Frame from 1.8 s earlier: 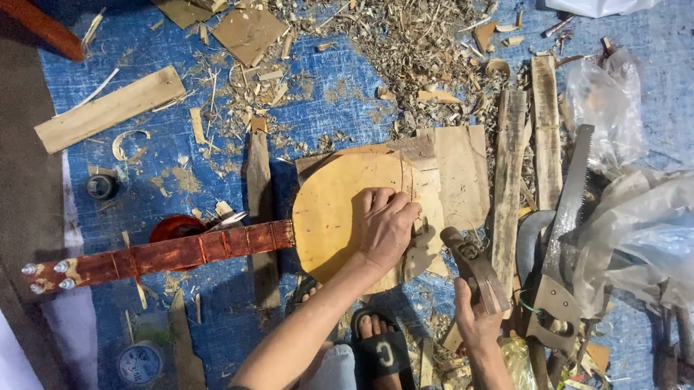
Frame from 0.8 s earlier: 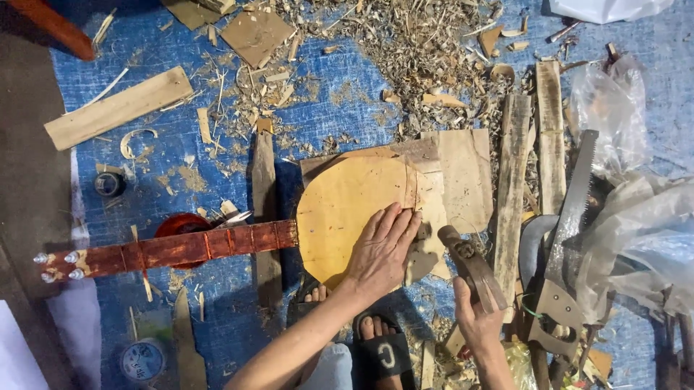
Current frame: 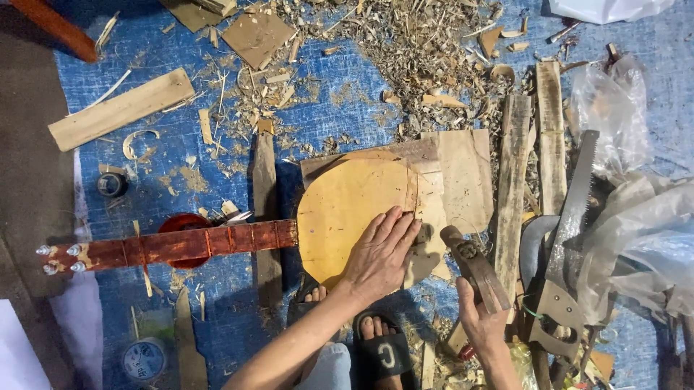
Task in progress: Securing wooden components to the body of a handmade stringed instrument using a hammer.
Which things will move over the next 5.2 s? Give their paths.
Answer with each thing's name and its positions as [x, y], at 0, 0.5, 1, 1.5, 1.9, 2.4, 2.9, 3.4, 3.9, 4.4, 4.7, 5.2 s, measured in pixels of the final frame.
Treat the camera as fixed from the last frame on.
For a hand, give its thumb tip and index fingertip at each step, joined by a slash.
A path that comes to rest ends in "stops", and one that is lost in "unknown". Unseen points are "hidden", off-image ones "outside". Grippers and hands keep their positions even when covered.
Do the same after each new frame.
claw hammer: [477, 271] [473, 270] [459, 256] [473, 260] [471, 268] [461, 252] [451, 282] [444, 313] [444, 313] [444, 313] [444, 313] [431, 331]
round-bodied stringed instrument with red neck: [334, 224] [334, 224] [334, 224] [334, 224] [334, 224] [334, 224] [334, 224] [334, 224] [335, 223] [338, 212] [341, 206] [341, 200]
left hand: [411, 257]/[415, 221] [411, 257]/[416, 219] [411, 253]/[415, 218] [411, 252]/[417, 217] [416, 250]/[420, 216] [409, 251]/[415, 216] [413, 248]/[417, 213] [376, 233]/[389, 217] [284, 267]/[292, 210] [284, 241]/[295, 202] [290, 236]/[301, 198] [288, 235]/[299, 194]
right hand: [460, 281]/[466, 267] [459, 275]/[466, 254] [458, 260]/[456, 235] [464, 260]/[467, 243] [465, 261]/[465, 244] [456, 257]/[457, 236] [448, 288]/[455, 277] [455, 265]/[458, 244] [433, 250]/[436, 231] [438, 225]/[440, 211] [463, 233]/[458, 220] [435, 296]/[441, 296]

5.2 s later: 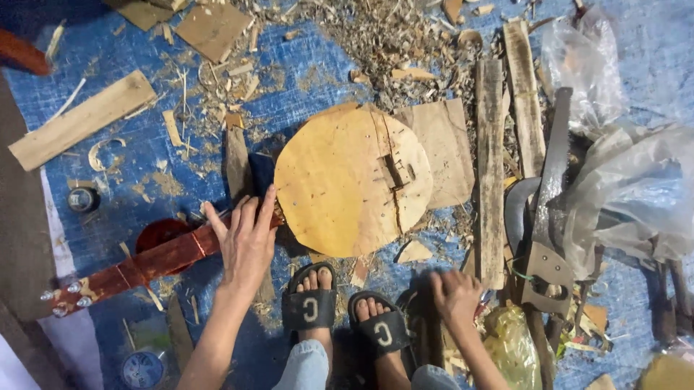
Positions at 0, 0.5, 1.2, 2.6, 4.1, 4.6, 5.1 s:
round-bodied stringed instrument with red neck: [317, 191] [313, 193] [315, 192] [312, 192] [310, 196] [282, 201] [279, 204]
flat wooden board with rounded corners: [437, 151] [437, 151] [437, 151] [513, 137] [501, 138] stops
left hand: [270, 231]/[273, 189] [273, 232]/[268, 191] [275, 233]/[269, 194] [271, 228]/[265, 196] [267, 259]/[252, 238] [268, 260]/[259, 235] [267, 255]/[257, 234]
right hand: [429, 274]/[435, 274] [413, 251]/[416, 250] [455, 221]/[448, 217] [516, 183]/[516, 186] [416, 193]/[405, 185] [387, 214]/[378, 200] [406, 196]/[411, 175]

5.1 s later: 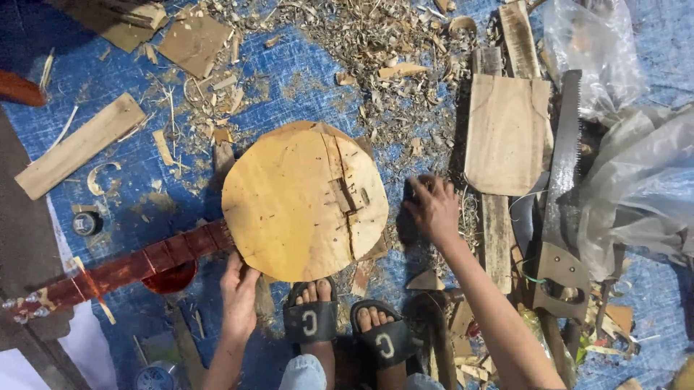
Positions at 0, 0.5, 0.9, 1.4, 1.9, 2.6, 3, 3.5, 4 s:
round-bodied stringed instrument with red neck: [271, 212] [274, 213] [273, 214] [275, 215] [276, 215] [274, 214] [274, 214] [285, 210] [312, 208]
left hand: [260, 263]/[252, 242] [260, 263]/[256, 244] [259, 263]/[253, 245] [260, 263]/[255, 245] [261, 263]/[255, 246] [261, 262]/[257, 246] [258, 261]/[253, 244] [279, 261]/[272, 240] [246, 287]/[239, 263]
right hand: [407, 199]/[412, 177] [441, 218]/[440, 216] [431, 168]/[436, 154] [407, 198]/[407, 182] [445, 223]/[462, 201] [441, 213]/[444, 206] [445, 216]/[453, 194] [399, 227]/[395, 205] [422, 173]/[412, 166]

